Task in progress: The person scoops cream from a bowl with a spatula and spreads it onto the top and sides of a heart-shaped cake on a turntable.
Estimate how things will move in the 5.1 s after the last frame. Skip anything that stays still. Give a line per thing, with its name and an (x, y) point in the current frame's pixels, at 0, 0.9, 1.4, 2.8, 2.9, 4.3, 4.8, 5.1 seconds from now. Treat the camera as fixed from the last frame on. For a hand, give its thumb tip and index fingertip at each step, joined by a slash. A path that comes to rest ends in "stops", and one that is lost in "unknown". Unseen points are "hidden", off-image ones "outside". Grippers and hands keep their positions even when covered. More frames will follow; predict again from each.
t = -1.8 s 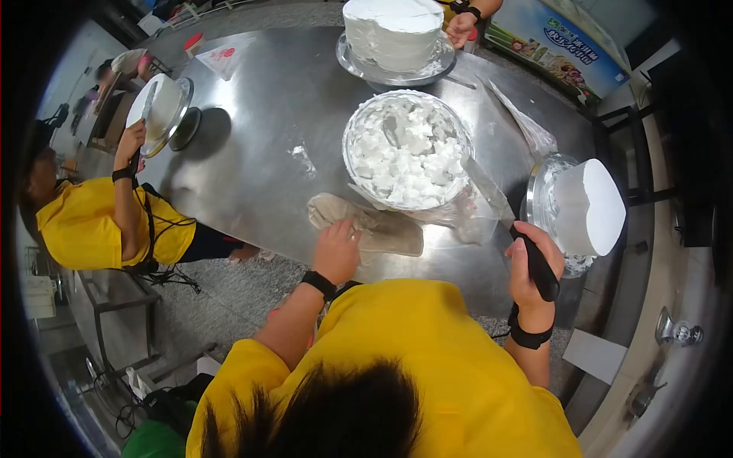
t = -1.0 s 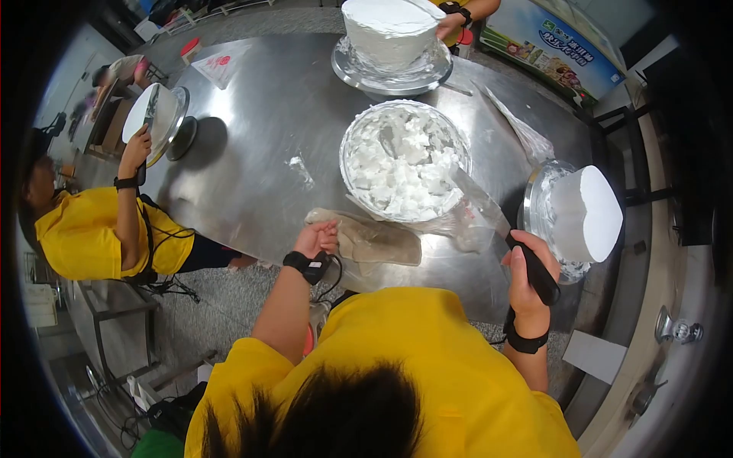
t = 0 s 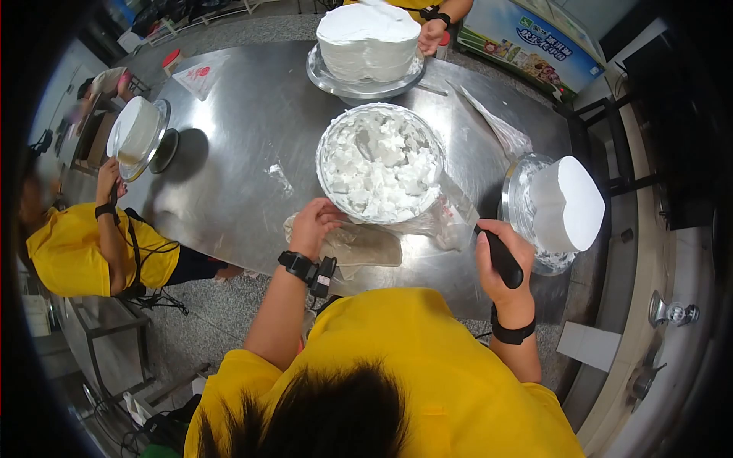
black-handled icing spatula: (475, 226) (427, 244) (451, 203) (393, 209) (392, 210) (572, 250) stops
large bowl of whipped cream: (380, 164) (383, 173) (384, 171) (392, 166) stops
left hand: (320, 203)/(332, 200) (342, 234)/(357, 230) (348, 236)/(364, 230) (372, 229)/(345, 194) (374, 230)/(347, 194) (359, 230)/(342, 193) stops
right hand: (483, 237)/(483, 226) (423, 254)/(435, 248) (466, 218)/(463, 208) (399, 217)/(396, 209) (399, 217)/(396, 209) (546, 277)/(556, 264) (561, 289)/(564, 269) (549, 285)/(563, 275)

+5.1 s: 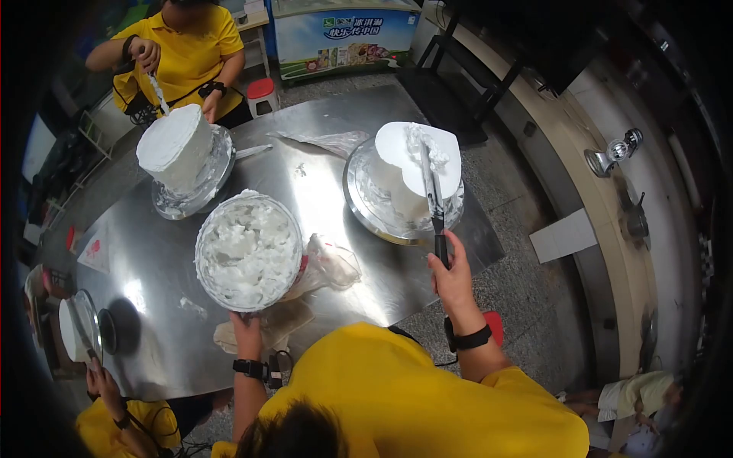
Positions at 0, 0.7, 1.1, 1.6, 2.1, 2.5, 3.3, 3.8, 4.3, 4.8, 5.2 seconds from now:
black-handled icing spatula: (436, 211) (393, 244) (287, 266) (258, 290) (279, 259) (279, 281) (462, 205) (447, 202) (392, 244) (275, 243) (269, 242)
left hand: (257, 317)/(234, 299) (257, 315)/(235, 298) (261, 316)/(234, 298) (271, 317)/(242, 303) (273, 315)/(243, 302) (274, 315)/(243, 301) (290, 314)/(285, 304) (312, 315)/(312, 309) (308, 314)/(305, 307) (275, 310)/(241, 299) (277, 307)/(241, 297)
right hand: (431, 257)/(443, 236) (400, 316)/(404, 291) (330, 292)/(323, 273) (288, 301)/(288, 299) (303, 265)/(305, 268) (296, 279)/(304, 281) (466, 248)/(470, 219) (457, 261)/(457, 233) (416, 295)/(414, 270) (324, 268)/(308, 254) (290, 245)/(293, 248)

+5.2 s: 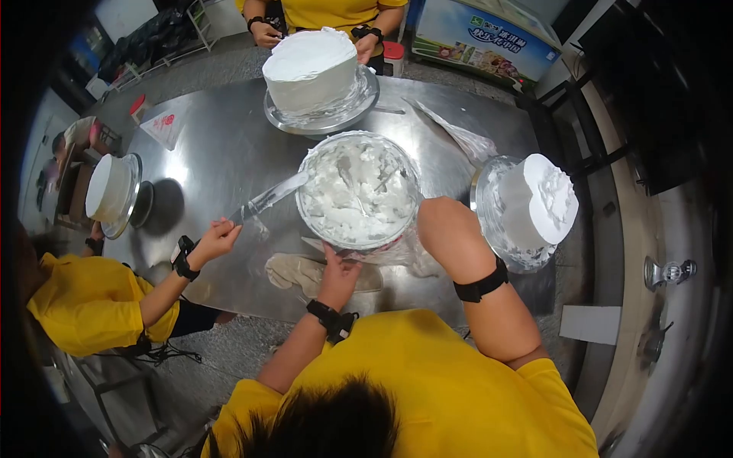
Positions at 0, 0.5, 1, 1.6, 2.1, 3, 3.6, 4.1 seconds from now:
black-handled icing spatula: (411, 206) (405, 235) (417, 241) (585, 264) (562, 264) (574, 257) (561, 261) (563, 270)
left hand: (358, 266)/(323, 239) (362, 266)/(327, 237) (357, 262)/(324, 238) (400, 302)/(406, 297) (476, 282)/(471, 274) (485, 255)/(477, 241) stops
right hand: (432, 220)/(432, 223) (424, 241)/(425, 245) (448, 271)/(432, 256) (567, 313)/(588, 296) (558, 304)/(565, 289) (574, 296)/(581, 280) (568, 304)/(574, 287) (570, 311)/(577, 293)

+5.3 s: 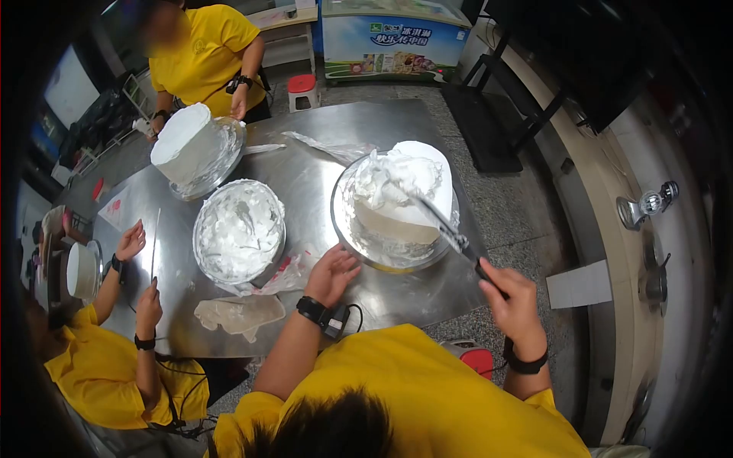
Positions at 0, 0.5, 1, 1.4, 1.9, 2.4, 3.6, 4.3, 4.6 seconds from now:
black-handled icing spatula: (450, 234) (416, 225) (463, 240) (456, 247) (454, 182) (435, 183) (473, 219) (450, 259) (446, 232)
left hand: (339, 252)/(344, 243) (342, 254)/(345, 242) (340, 254)/(344, 241) (325, 247)/(330, 236) (336, 252)/(342, 240) (336, 249)/(340, 236) (339, 251)/(344, 239) (332, 248)/(341, 238) (352, 258)/(361, 250)
right hand: (484, 286)/(483, 263) (468, 271)/(445, 248) (513, 291)/(500, 266) (498, 288)/(489, 269) (485, 220)/(483, 198) (473, 213)/(465, 194) (502, 270)/(503, 249) (481, 303)/(479, 283) (474, 277)/(472, 256)

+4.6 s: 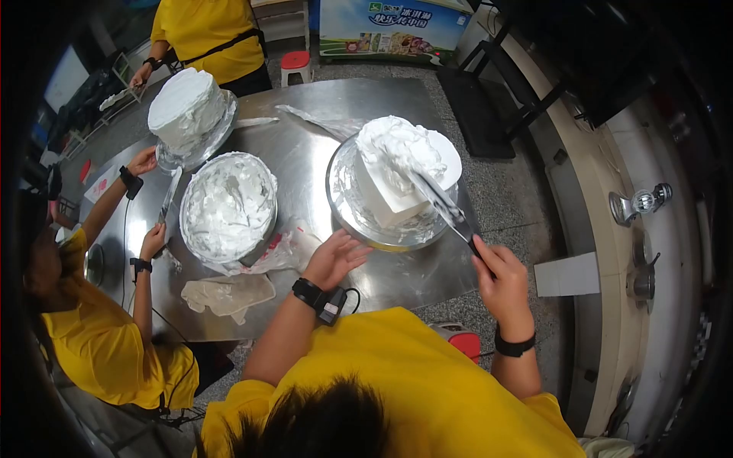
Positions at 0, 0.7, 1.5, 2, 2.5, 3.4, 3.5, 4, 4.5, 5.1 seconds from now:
black-handled icing spatula: (449, 212) (451, 212) (447, 232) (471, 220) (459, 220) (469, 181) (467, 189) (476, 182) (437, 226) (457, 209)
left hand: (348, 236)/(357, 228) (339, 234)/(346, 225) (327, 231)/(337, 220) (322, 226)/(334, 216) (336, 230)/(349, 223) (333, 233)/(344, 223) (330, 231)/(342, 220) (337, 233)/(349, 228) (330, 229)/(340, 220) (330, 230)/(340, 225)
right hand: (476, 259)/(475, 238) (483, 267)/(482, 245) (471, 280)/(472, 257) (496, 268)/(493, 249) (487, 267)/(481, 246) (486, 228)/(490, 210) (480, 228)/(484, 210) (494, 234)/(497, 214) (472, 272)/(471, 250) (479, 261)/(480, 241)

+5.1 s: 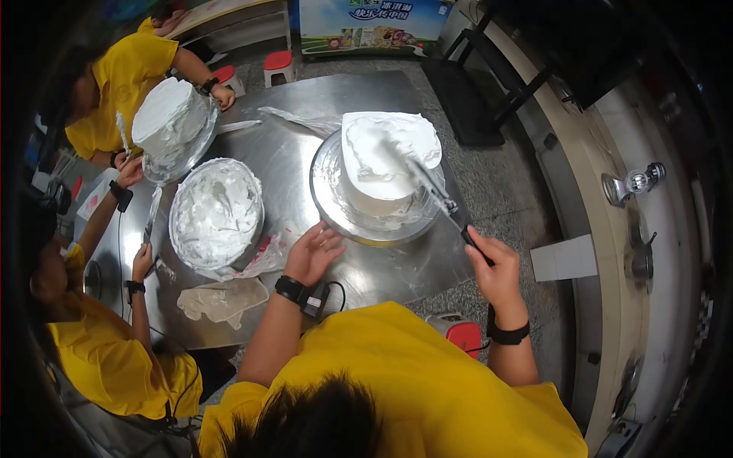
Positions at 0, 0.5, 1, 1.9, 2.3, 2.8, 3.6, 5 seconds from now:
black-handled icing spatula: (442, 199) (452, 198) (435, 208) (229, 232) (233, 241) (260, 244) (427, 228) (442, 218)
left hand: (316, 229)/(327, 223) (320, 229)/(331, 224) (315, 227)/(327, 221) (234, 274)/(210, 262) (245, 273)/(217, 258) (248, 271)/(224, 261) (338, 240)/(338, 227) (307, 221)/(312, 208)
right hand: (468, 251)/(468, 230) (471, 248)/(473, 226) (462, 263)/(463, 243) (253, 238)/(256, 236) (245, 233)/(259, 239) (289, 246)/(276, 254) (457, 275)/(453, 256) (483, 251)/(472, 235)

